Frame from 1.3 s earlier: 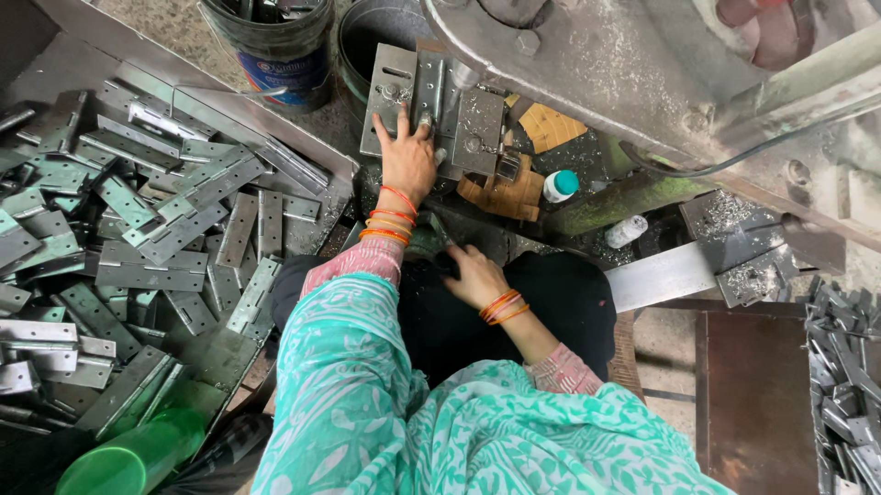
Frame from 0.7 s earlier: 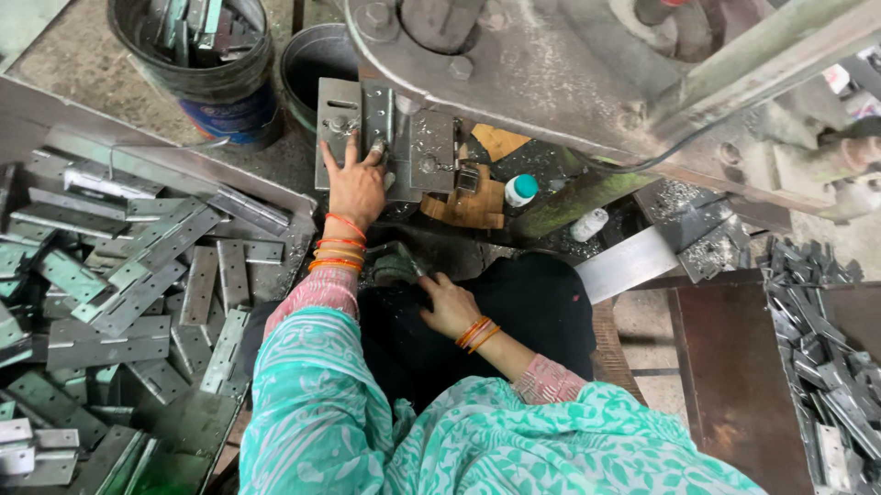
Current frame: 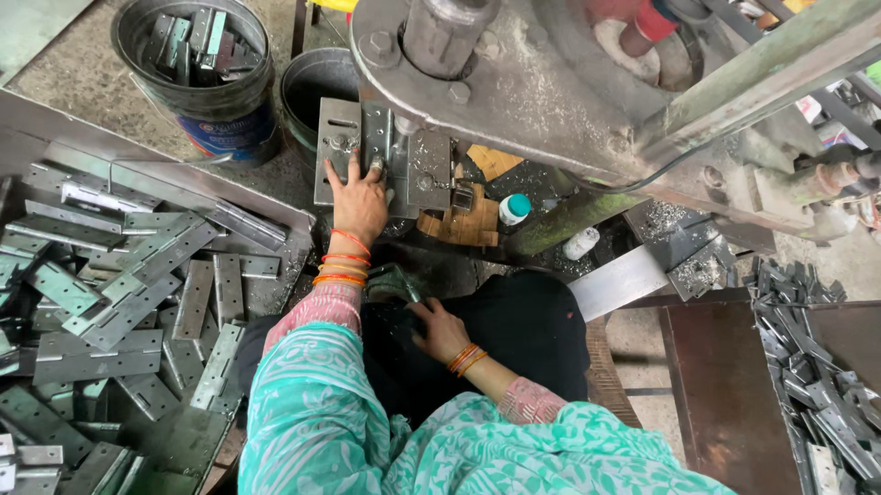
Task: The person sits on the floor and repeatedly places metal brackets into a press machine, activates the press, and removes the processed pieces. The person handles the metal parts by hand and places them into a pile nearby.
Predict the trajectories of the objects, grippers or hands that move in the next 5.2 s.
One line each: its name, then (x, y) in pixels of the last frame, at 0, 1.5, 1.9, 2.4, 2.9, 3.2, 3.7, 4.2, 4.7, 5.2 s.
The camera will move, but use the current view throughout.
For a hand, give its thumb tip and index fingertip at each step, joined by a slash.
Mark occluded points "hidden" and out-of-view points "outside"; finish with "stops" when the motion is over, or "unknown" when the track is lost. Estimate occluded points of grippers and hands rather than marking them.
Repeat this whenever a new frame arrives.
steel hinge with holes: (219, 367) hidden (221, 364) (222, 360) (239, 289) (394, 185) (385, 166) (385, 154) (388, 154) (381, 151)
metal press lever with black grip: (417, 302) (412, 285) (411, 285) (413, 282) (411, 282) (412, 280) (412, 284) (416, 289) (419, 296) (416, 312)
left hand: (385, 193)/(379, 186) (245, 257)/(222, 233) (233, 363)/(218, 352) (239, 355)/(213, 350) (230, 268)/(201, 241) (387, 232)/(384, 196) (383, 234)/(390, 196) (387, 228)/(391, 192) (378, 203)/(370, 202) (380, 191)/(370, 189)
right hand: (415, 341)/(408, 309) (414, 311)/(414, 286) (414, 311)/(414, 286) (413, 309)/(413, 286) (411, 308)/(412, 286) (413, 309)/(412, 284) (412, 312)/(412, 283) (416, 317)/(416, 287) (418, 327)/(415, 292) (413, 341)/(407, 307)

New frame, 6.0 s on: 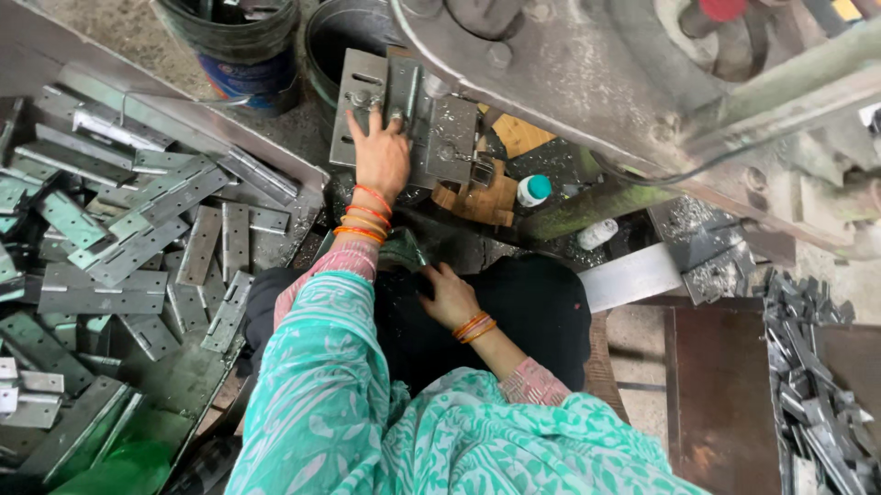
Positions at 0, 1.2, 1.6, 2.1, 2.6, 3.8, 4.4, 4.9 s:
steel hinge with holes: (410, 99) (416, 94) (411, 98) (414, 93) (412, 113) (434, 171) (409, 166) (410, 144)
metal press lever with black grip: (425, 271) (426, 247) (422, 274) (424, 277) (425, 255) (439, 268) (439, 268) (430, 250)
left hand: (404, 143)/(399, 140) (415, 141)/(402, 122) (414, 140)/(399, 128) (408, 133)/(396, 128) (411, 166)/(399, 169) (411, 166)/(400, 159) (391, 175)/(386, 152) (395, 181)/(395, 169)
right hand: (421, 299)/(423, 270) (427, 278)/(430, 248) (421, 306)/(420, 278) (416, 308)/(415, 280) (422, 284)/(424, 256) (454, 204)/(458, 191) (424, 211)/(423, 193) (429, 278)/(434, 243)

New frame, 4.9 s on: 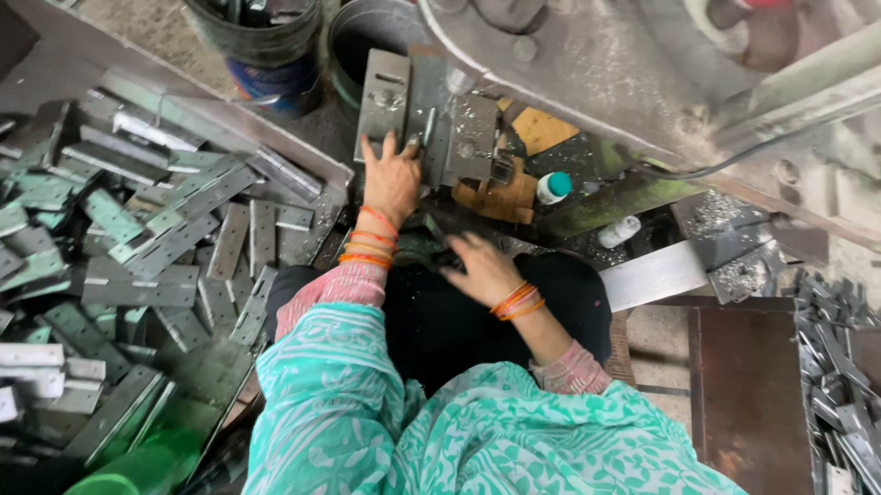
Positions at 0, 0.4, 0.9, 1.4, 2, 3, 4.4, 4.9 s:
steel hinge with holes: (427, 140) (425, 133) (427, 122) (425, 123) (429, 112) (421, 114) (429, 109) (432, 107)
metal press lever with black grip: (446, 246) (439, 279) (441, 255) (441, 258) (446, 267) (442, 247) (445, 267) (438, 287)
left hand: (412, 178)/(412, 166) (409, 177)/(411, 160) (417, 157)/(411, 155) (417, 157)/(413, 149) (421, 154)/(415, 152) (424, 160)/(417, 157) (419, 155)/(412, 152) (423, 152)/(418, 149)
right hand: (445, 274)/(450, 240) (434, 310)/(434, 272) (445, 287)/(445, 252) (442, 287)/(443, 249) (443, 296)/(445, 263) (443, 273)/(443, 242) (439, 296)/(441, 258) (432, 311)/(429, 279)

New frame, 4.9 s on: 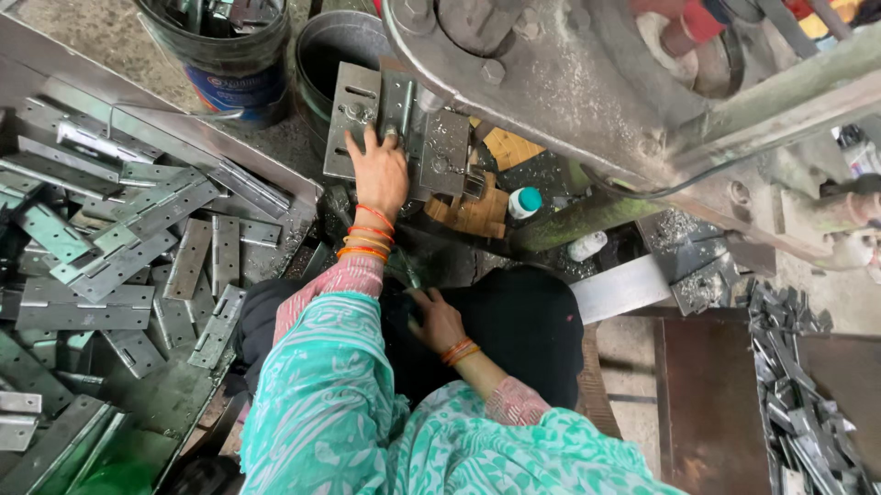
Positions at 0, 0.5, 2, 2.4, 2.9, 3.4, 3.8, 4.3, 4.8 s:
steel hinge with holes: (216, 327) (216, 327) (216, 327) (220, 287) (229, 274) (227, 297) (218, 329) (215, 350) (233, 353)
metal press lever with black grip: (416, 294) (417, 257) (417, 252) (416, 253) (417, 255) (417, 252) stops
left hand: (398, 158)/(393, 155) (405, 150)/(392, 141) (237, 263)/(219, 245) (241, 268)/(209, 254) (225, 274)/(200, 260) (232, 288)/(215, 277) (227, 332)/(208, 303) (219, 337)/(184, 309) (231, 340)/(202, 295)
right hand: (410, 319)/(407, 287) (420, 288)/(423, 255) (417, 282)/(419, 256) (416, 283)/(417, 255) (413, 283)/(415, 256) stops

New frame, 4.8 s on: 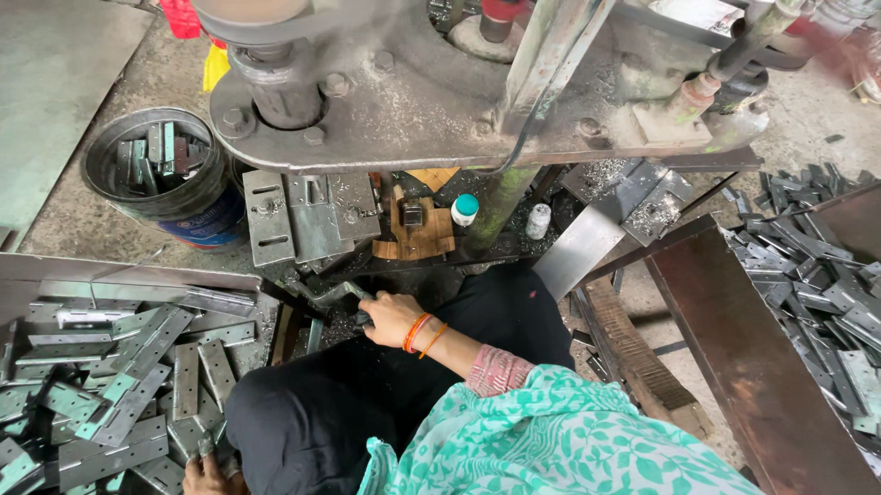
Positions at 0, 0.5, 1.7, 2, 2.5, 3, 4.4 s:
steel hinge with holes: (213, 451) (199, 455) (316, 246) (318, 243) (312, 232) stops
left hand: (237, 441)/(198, 411) (189, 449)/(159, 433) (305, 260)/(286, 238) (309, 261)/(297, 251) (341, 281)/(322, 251) (333, 281)/(324, 247) (329, 275)/(311, 245)

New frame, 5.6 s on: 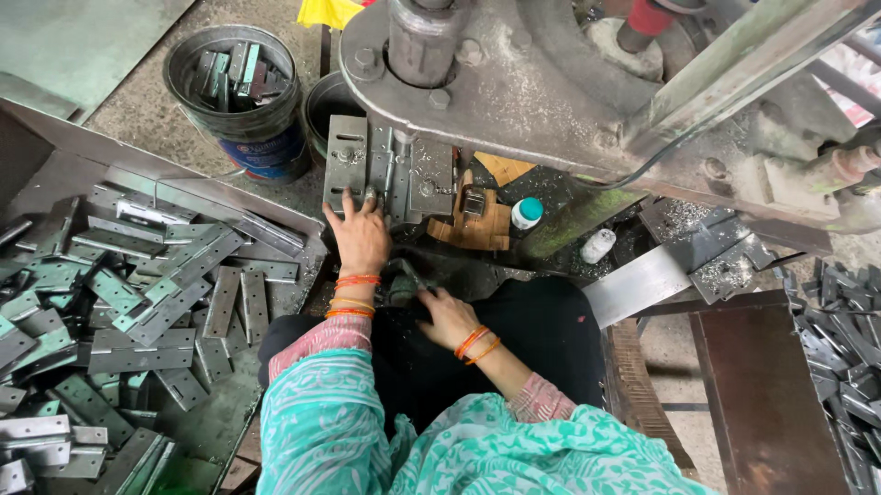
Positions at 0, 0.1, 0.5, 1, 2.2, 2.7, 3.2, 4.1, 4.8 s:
steel hinge with holes: (390, 176) (389, 172) (392, 166) (391, 166) (395, 166) (393, 165) (395, 156) (392, 159) (393, 149)
left hand: (379, 220)/(377, 209) (382, 213)/(377, 208) (383, 201)/(381, 190) (386, 193)/(387, 181) (401, 211)/(387, 197) (395, 208)/(386, 197) (389, 198)/(388, 186) (390, 201)/(385, 188) (388, 184)/(382, 174)
right hand: (421, 327)/(419, 294) (420, 317)/(420, 288) (422, 342)/(417, 312) (420, 334)/(417, 304) (424, 331)/(422, 303) (420, 316)/(419, 286) (425, 329)/(423, 298) (423, 330)/(421, 297) (424, 338)/(418, 306)

